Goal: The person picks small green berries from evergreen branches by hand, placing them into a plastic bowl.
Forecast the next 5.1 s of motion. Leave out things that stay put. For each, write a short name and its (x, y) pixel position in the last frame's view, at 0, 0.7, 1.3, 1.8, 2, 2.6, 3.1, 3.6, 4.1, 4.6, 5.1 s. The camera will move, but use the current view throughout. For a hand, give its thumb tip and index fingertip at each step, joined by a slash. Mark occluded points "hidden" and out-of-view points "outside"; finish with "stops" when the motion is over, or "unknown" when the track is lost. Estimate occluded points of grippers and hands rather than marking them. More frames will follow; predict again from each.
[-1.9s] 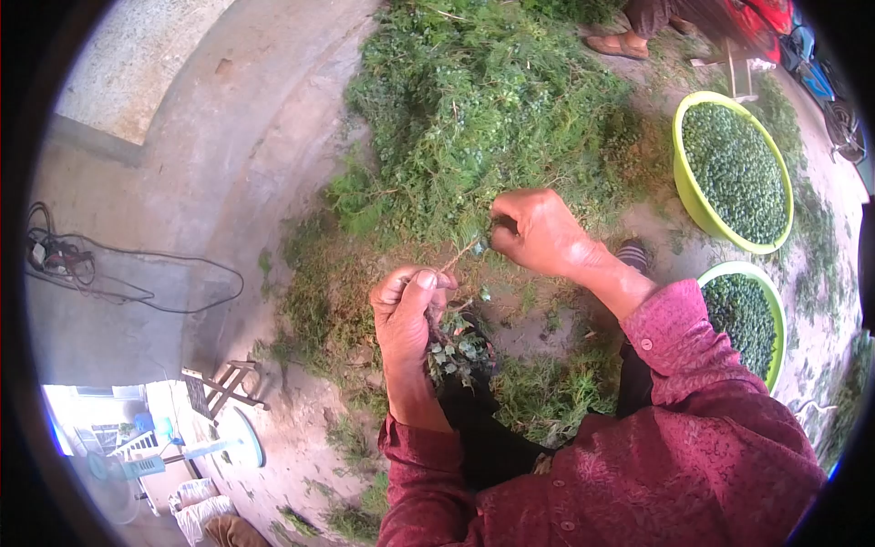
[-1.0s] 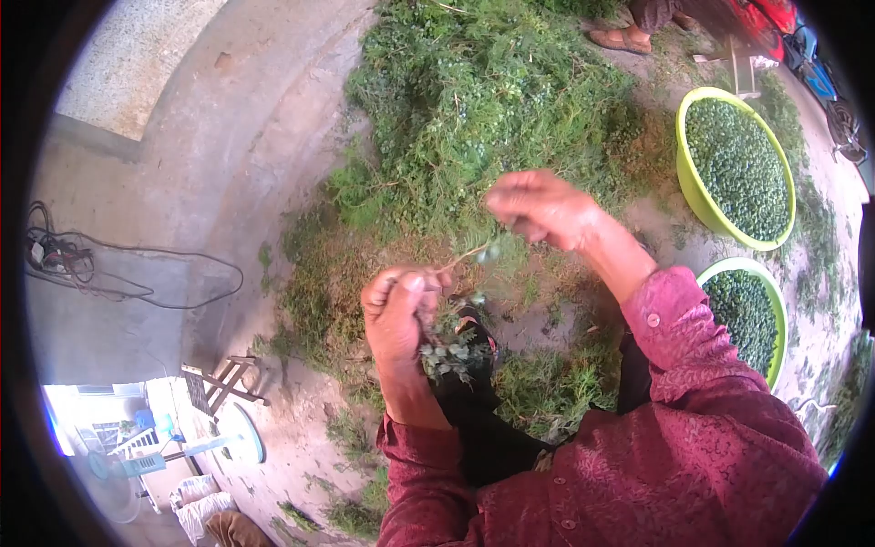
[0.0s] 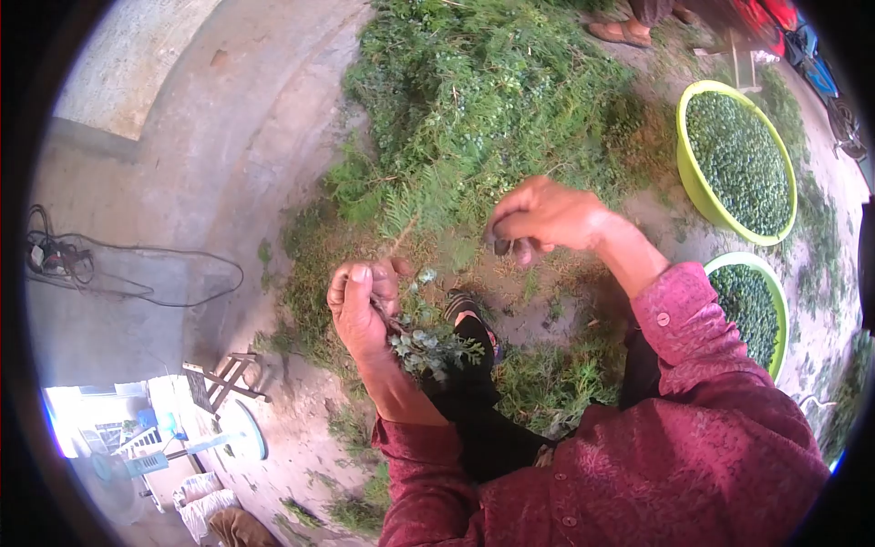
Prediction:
evergreen sprig with berries: (417, 321) (437, 307) (428, 311) (433, 306) (418, 307) (434, 303) (427, 296) (432, 301) (467, 270) (448, 277) (391, 281)
handful of small green berries: (500, 245) hidden hidden hidden (496, 254) (464, 259) (500, 243) (499, 247) (498, 251) (498, 255) (514, 290)
left hand: (362, 268)/(377, 276) (388, 240)/(402, 250) (376, 244)/(392, 253) (386, 238)/(398, 247) (352, 247)/(364, 252) (377, 233)/(386, 240) (354, 238)/(372, 242) (367, 232)/(383, 240) (414, 240)/(426, 217) (393, 239)/(395, 240) (344, 251)/(352, 251)
right hand: (499, 236)/(495, 236) (461, 258)/(468, 268) (453, 254)/(460, 255) (448, 267)/(446, 267) (474, 240)/(469, 246) (443, 281)/(439, 277) (481, 219)/(479, 222) (467, 290)/(458, 269) (473, 217)/(470, 229) (470, 225)/(465, 237) (489, 277)/(484, 299)

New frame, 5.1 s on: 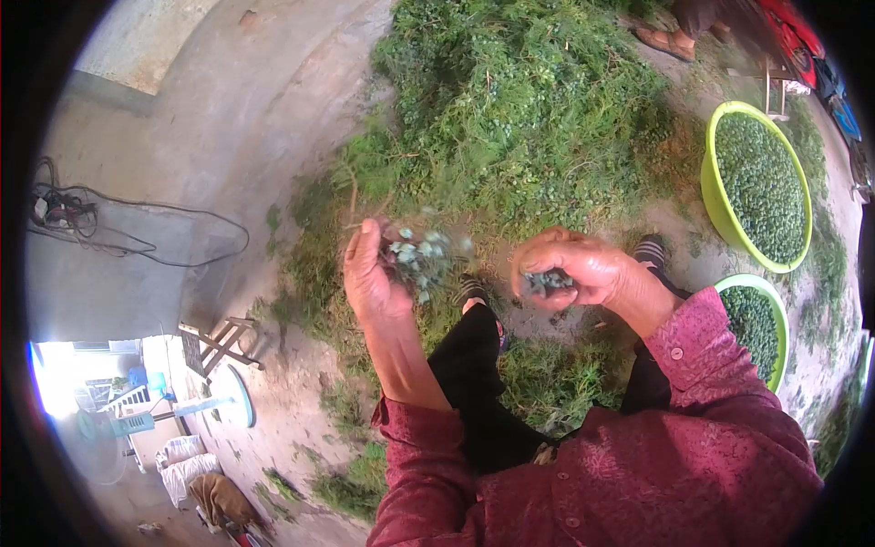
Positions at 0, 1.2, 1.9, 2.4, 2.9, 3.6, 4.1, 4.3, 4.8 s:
evergreen sprig with berries: (416, 257) (461, 252) (468, 258) (475, 263) (459, 261) (498, 259) (504, 278) (505, 280) (499, 275)
handful of small green berries: (548, 280) (537, 251) (536, 246) (543, 248) (549, 251) hidden hidden hidden hidden
left hand: (370, 221)/(377, 222) (425, 208)/(425, 210) (432, 208)/(435, 214) (455, 207)/(456, 218) (430, 197)/(430, 204) (449, 203)/(450, 202) (479, 213)/(484, 214) (467, 210)/(471, 213) (456, 209)/(461, 205)
right hand: (525, 265)/(516, 286) (527, 224)/(512, 234) (516, 224)/(516, 229) (485, 260)/(497, 229) (527, 260)/(522, 263) (770, 333)/(773, 330) (532, 286)/(531, 272) (536, 293)/(539, 292) (534, 308)/(546, 302)

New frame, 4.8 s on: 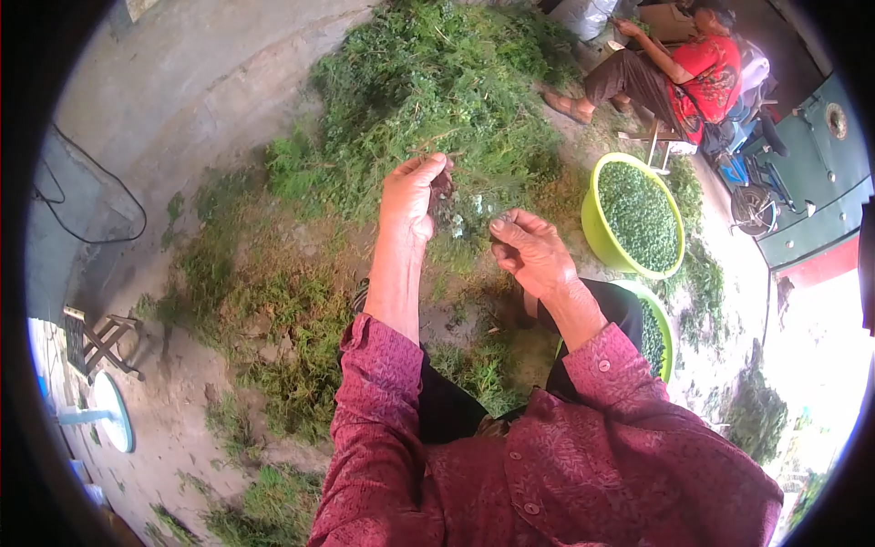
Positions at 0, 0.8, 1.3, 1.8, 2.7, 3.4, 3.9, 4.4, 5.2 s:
evergreen sprig with berries: (462, 212) (458, 217) (455, 214) (450, 222) (450, 218) (461, 219) (462, 218) (463, 239) (503, 202)
left hand: (441, 156)/(442, 157) (444, 157)/(447, 163) (437, 156)/(438, 161) (445, 161)/(446, 173) (443, 162)/(443, 166) (454, 167)/(453, 169) (431, 155)/(436, 164) (411, 157)/(469, 179) (500, 193)/(503, 180)
right hand: (496, 227)/(502, 225) (489, 209)/(486, 212) (500, 225)/(500, 233) (475, 212)/(488, 218) (492, 224)/(493, 218) (470, 207)/(475, 200) (662, 306)/(667, 301) (545, 246)/(520, 231) (536, 219)/(535, 209)

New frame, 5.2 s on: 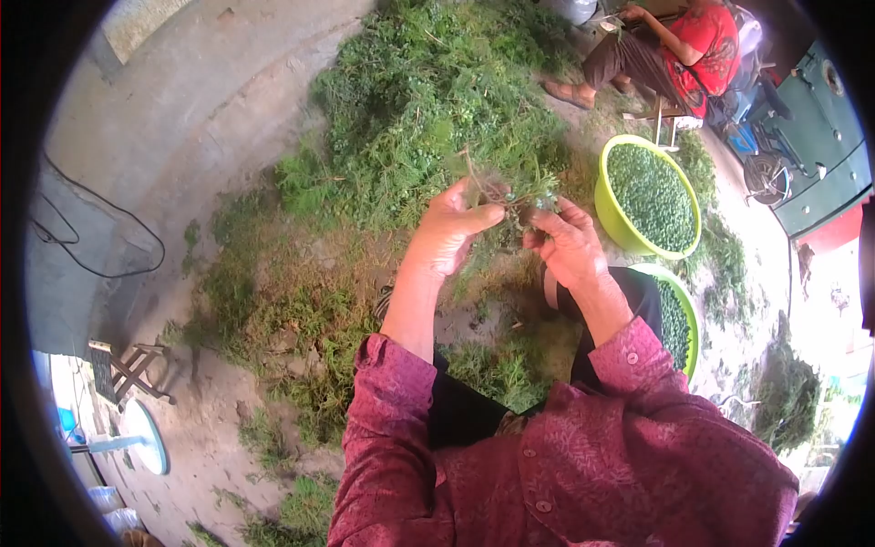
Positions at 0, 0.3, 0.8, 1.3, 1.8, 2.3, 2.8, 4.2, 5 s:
evergreen sprig with berries: (503, 200) (473, 208) (447, 202) (492, 219) (493, 223) (475, 214) (460, 215) (475, 212) (491, 228)
left hand: (497, 192)/(501, 178) (488, 189)/(487, 189) (487, 191)/(487, 188) (499, 201)/(501, 182) (488, 197)/(483, 193) (478, 190)/(474, 193) (468, 191)/(465, 198) (476, 196)/(470, 200) (486, 213)/(484, 215)
right hand: (539, 213)/(537, 203) (525, 219)/(529, 200) (495, 214)/(502, 202) (535, 195)/(518, 193) (501, 211)/(498, 206) (503, 232)/(504, 214) (518, 242)/(518, 243) (490, 226)/(489, 210) (509, 213)/(504, 206)

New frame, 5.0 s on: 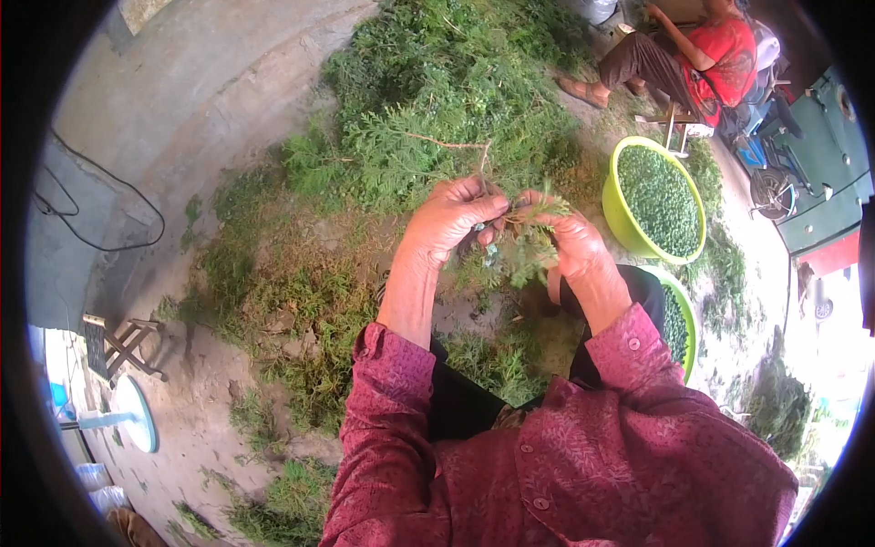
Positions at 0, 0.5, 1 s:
evergreen sprig with berries: (509, 216) (503, 208) (496, 196)
left hand: (505, 200)/(503, 202) (488, 189)/(487, 194) (482, 181)/(480, 190)
right hand: (528, 202)/(522, 195) (550, 221)/(540, 214) (520, 221)/(523, 203)

